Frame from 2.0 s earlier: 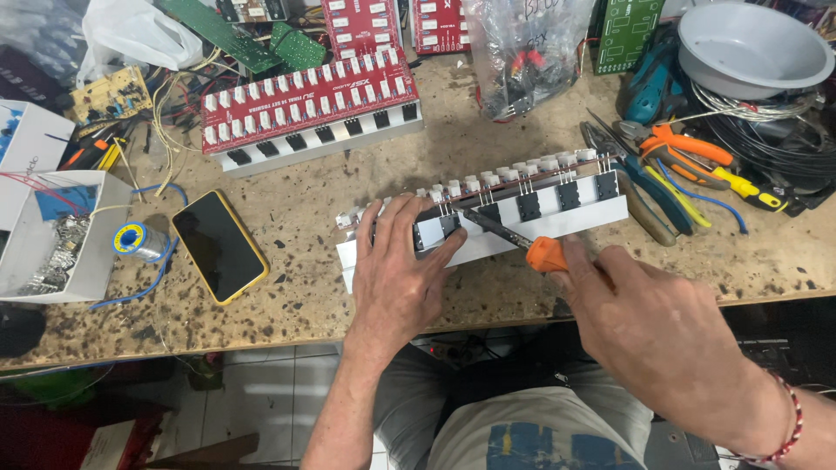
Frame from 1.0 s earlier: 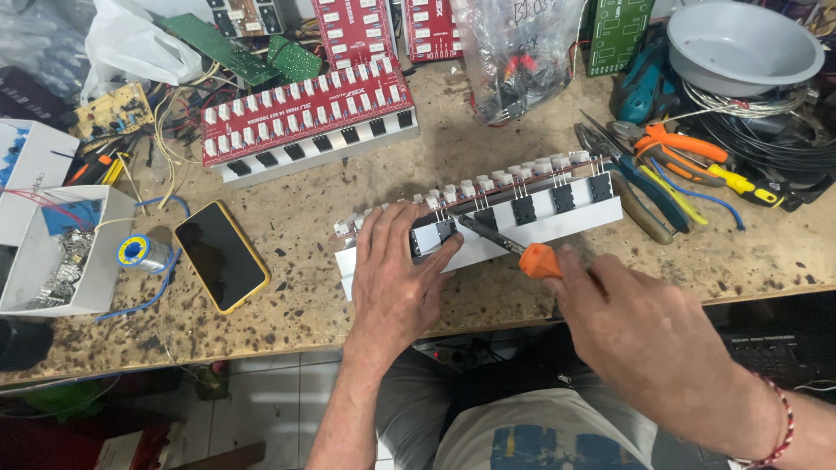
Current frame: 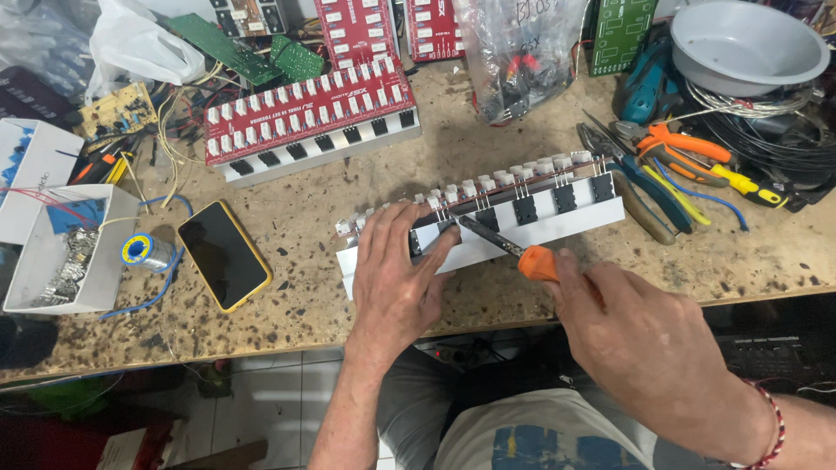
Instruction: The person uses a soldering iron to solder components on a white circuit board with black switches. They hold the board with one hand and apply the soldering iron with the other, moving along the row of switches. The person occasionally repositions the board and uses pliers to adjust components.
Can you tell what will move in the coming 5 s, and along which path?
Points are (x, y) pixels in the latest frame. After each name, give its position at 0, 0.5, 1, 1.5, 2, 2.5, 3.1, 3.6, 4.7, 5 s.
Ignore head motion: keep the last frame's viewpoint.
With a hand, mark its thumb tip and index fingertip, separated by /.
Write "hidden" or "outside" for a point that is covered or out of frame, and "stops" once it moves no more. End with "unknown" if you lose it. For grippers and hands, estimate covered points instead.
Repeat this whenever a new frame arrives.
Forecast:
orange-handled soldering iron: (537, 264) (540, 267) (540, 268) (629, 240) (644, 167) (634, 168) (633, 169) (635, 168) (597, 236) (591, 238)
left hand: (428, 266)/(453, 232) (439, 261)/(427, 229) (432, 255)/(455, 243) (438, 263)/(457, 245) (451, 265)/(461, 246) (448, 274)/(460, 245) (442, 266)/(456, 241) (465, 280)/(427, 218) (489, 250)/(464, 190) (485, 250)/(465, 190)
right hand: (561, 289)/(563, 254) (559, 293)/(567, 260) (560, 293)/(566, 261) (648, 262)/(660, 234) (613, 194)/(659, 222) (601, 195)/(645, 222) (600, 197)/(642, 222) (599, 195)/(646, 221) (618, 251)/(616, 222) (608, 256)/(612, 226)

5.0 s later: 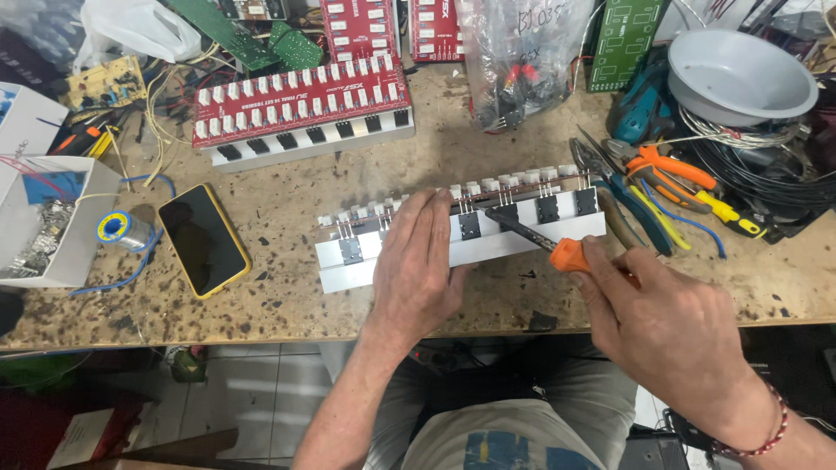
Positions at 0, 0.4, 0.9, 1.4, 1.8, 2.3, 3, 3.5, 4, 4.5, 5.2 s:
orange-handled soldering iron: (568, 256) (562, 264) (561, 264) (557, 269) (562, 266) (559, 272) (614, 273) (593, 273) (621, 216) (624, 193) (621, 195)
left hand: (464, 258)/(446, 197) (465, 256)/(448, 197) (467, 252)/(447, 197) (467, 258)/(447, 195) (471, 258)/(450, 195) (470, 259)/(449, 194) (473, 254)/(464, 238) (472, 253)/(470, 235) (475, 258)/(466, 242) (471, 270)/(459, 242) (424, 286)/(387, 248)
right hand: (583, 275)/(589, 245) (581, 289)/(588, 247) (585, 292)/(585, 257) (579, 295)/(580, 267) (581, 295)/(583, 259) (577, 299)/(582, 269) (634, 303)/(643, 276) (611, 303)/(621, 275) (606, 237)/(630, 236) (588, 213)/(629, 242) (581, 214)/(627, 237)

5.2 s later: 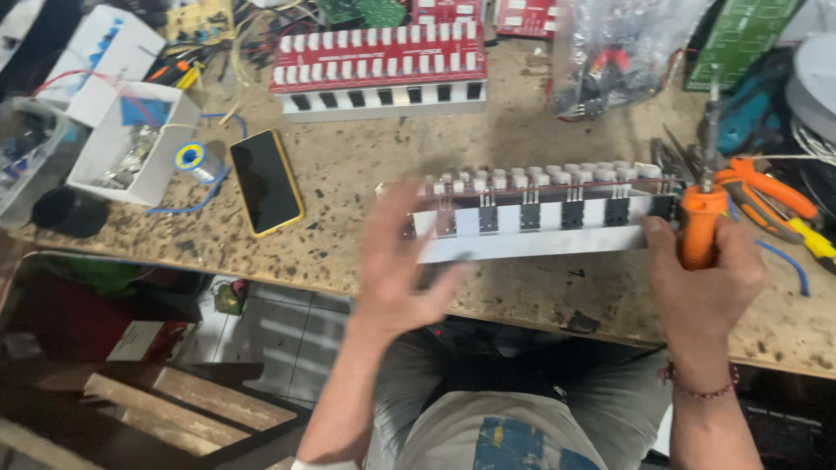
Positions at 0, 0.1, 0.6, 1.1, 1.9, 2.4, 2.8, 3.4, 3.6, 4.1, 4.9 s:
orange-handled soldering iron: (703, 204) (698, 206) (699, 212) (699, 217) (700, 224) (696, 224) (697, 224) (696, 224) (697, 225) (716, 185) (701, 234)
left hand: (474, 259)/(447, 213) (449, 262)/(371, 195) (437, 245)/(405, 196) (456, 255)/(412, 190) (452, 246)/(423, 190) (480, 237)/(466, 178) (468, 240)/(465, 179) (459, 245)/(465, 177) (469, 252)/(460, 170) (467, 239)/(465, 172) (475, 240)/(462, 175)
right hand: (651, 217)/(699, 250) (656, 220)/(692, 261) (648, 222)/(676, 256) (644, 224)/(677, 262) (655, 233)/(687, 272) (654, 231)/(677, 272) (650, 230)/(676, 273) (651, 232)/(675, 271) (653, 232)/(670, 263) (666, 204)/(688, 223) (661, 238)/(659, 224)

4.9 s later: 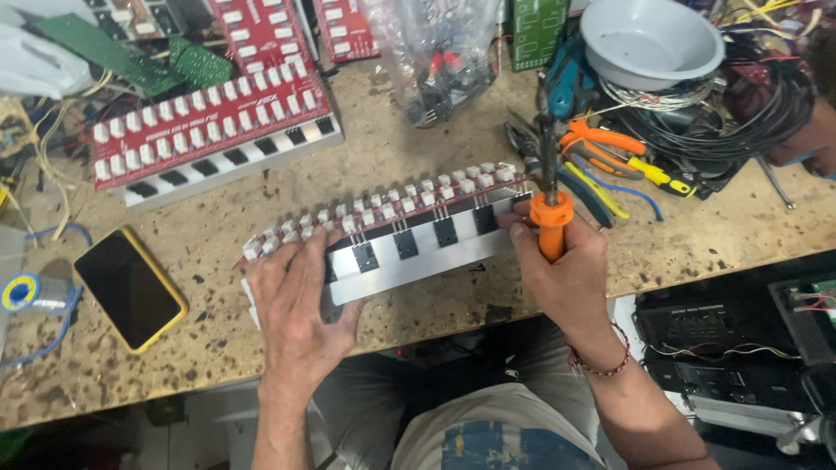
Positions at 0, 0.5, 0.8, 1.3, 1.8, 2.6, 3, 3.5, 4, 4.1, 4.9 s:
orange-handled soldering iron: (551, 211) (553, 214) (573, 206) (565, 180) (563, 179) (562, 178) (558, 175) (559, 178) (555, 180) stops
left hand: (362, 283)/(313, 233) (358, 286)/(319, 232) (365, 288)/(317, 231) (359, 288)/(319, 225) (309, 313)/(229, 257) (291, 316)/(225, 266) (341, 304)/(268, 252) (339, 301)/(268, 248) (344, 302)/(271, 246) (348, 301)/(275, 246) (331, 301)/(316, 232)
right hand: (521, 226)/(516, 213) (523, 230)/(514, 216) (531, 222)/(527, 211) (520, 195)/(537, 184) (521, 193)/(533, 192) (518, 192)/(536, 186) (518, 193)/(534, 186) (518, 195)/(532, 189) (521, 191)/(547, 218) (520, 191)/(549, 220) (517, 191)/(561, 227)

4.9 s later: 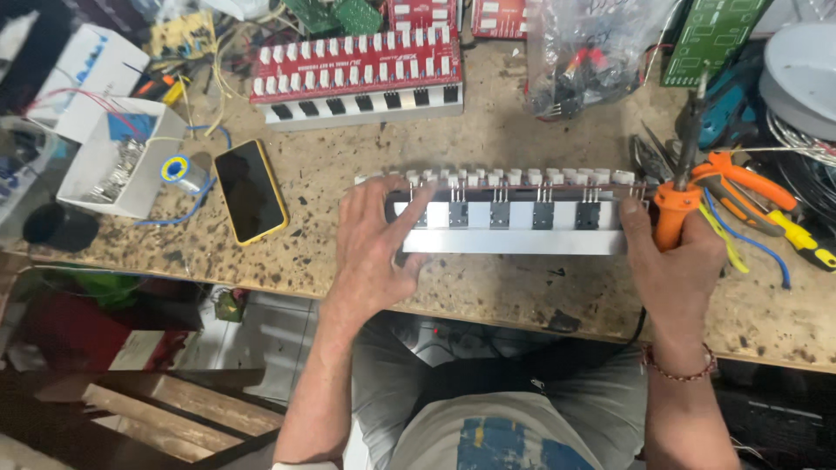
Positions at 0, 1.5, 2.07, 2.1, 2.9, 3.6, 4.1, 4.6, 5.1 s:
orange-handled soldering iron: (677, 200) (711, 214) (635, 261) (630, 260) (607, 264) (601, 260) (605, 251) (605, 258) (600, 263)
left hand: (416, 251)/(431, 181) (416, 253)/(507, 209) (419, 253)/(473, 172) (419, 256)/(477, 174) (422, 259)/(470, 184) (415, 253)/(501, 209) (410, 242)/(503, 200) (411, 259)/(484, 183) (413, 260)/(484, 183)
right hand: (631, 205)/(668, 255) (671, 214)/(679, 238) (649, 287)/(659, 241) (643, 283)/(653, 241) (621, 291)/(630, 244) (621, 289)/(623, 248) (630, 287)/(629, 240) (634, 289)/(630, 249) (630, 296)/(628, 254)

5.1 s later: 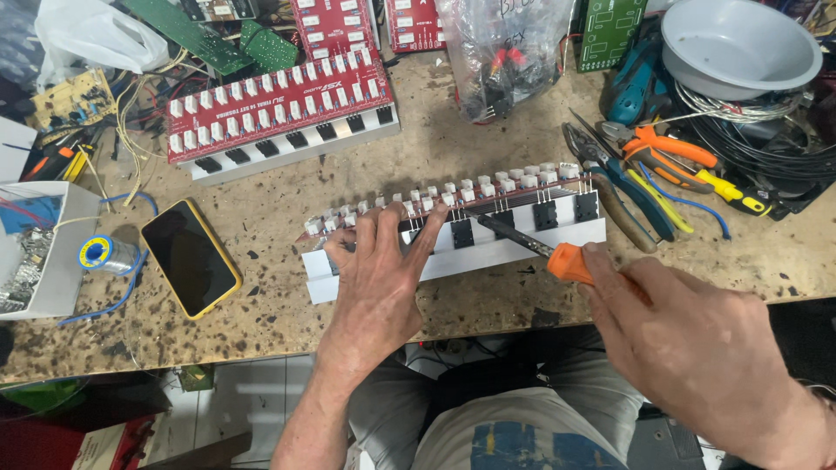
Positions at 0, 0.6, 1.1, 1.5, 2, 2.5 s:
orange-handled soldering iron: (567, 264) (563, 271) (562, 271) (563, 273) (596, 273) (670, 224)
right hand: (602, 290)/(591, 250) (594, 295)/(584, 250) (596, 295)/(583, 261) (601, 294)/(585, 261) (617, 299)/(628, 278) (681, 248)/(698, 225)

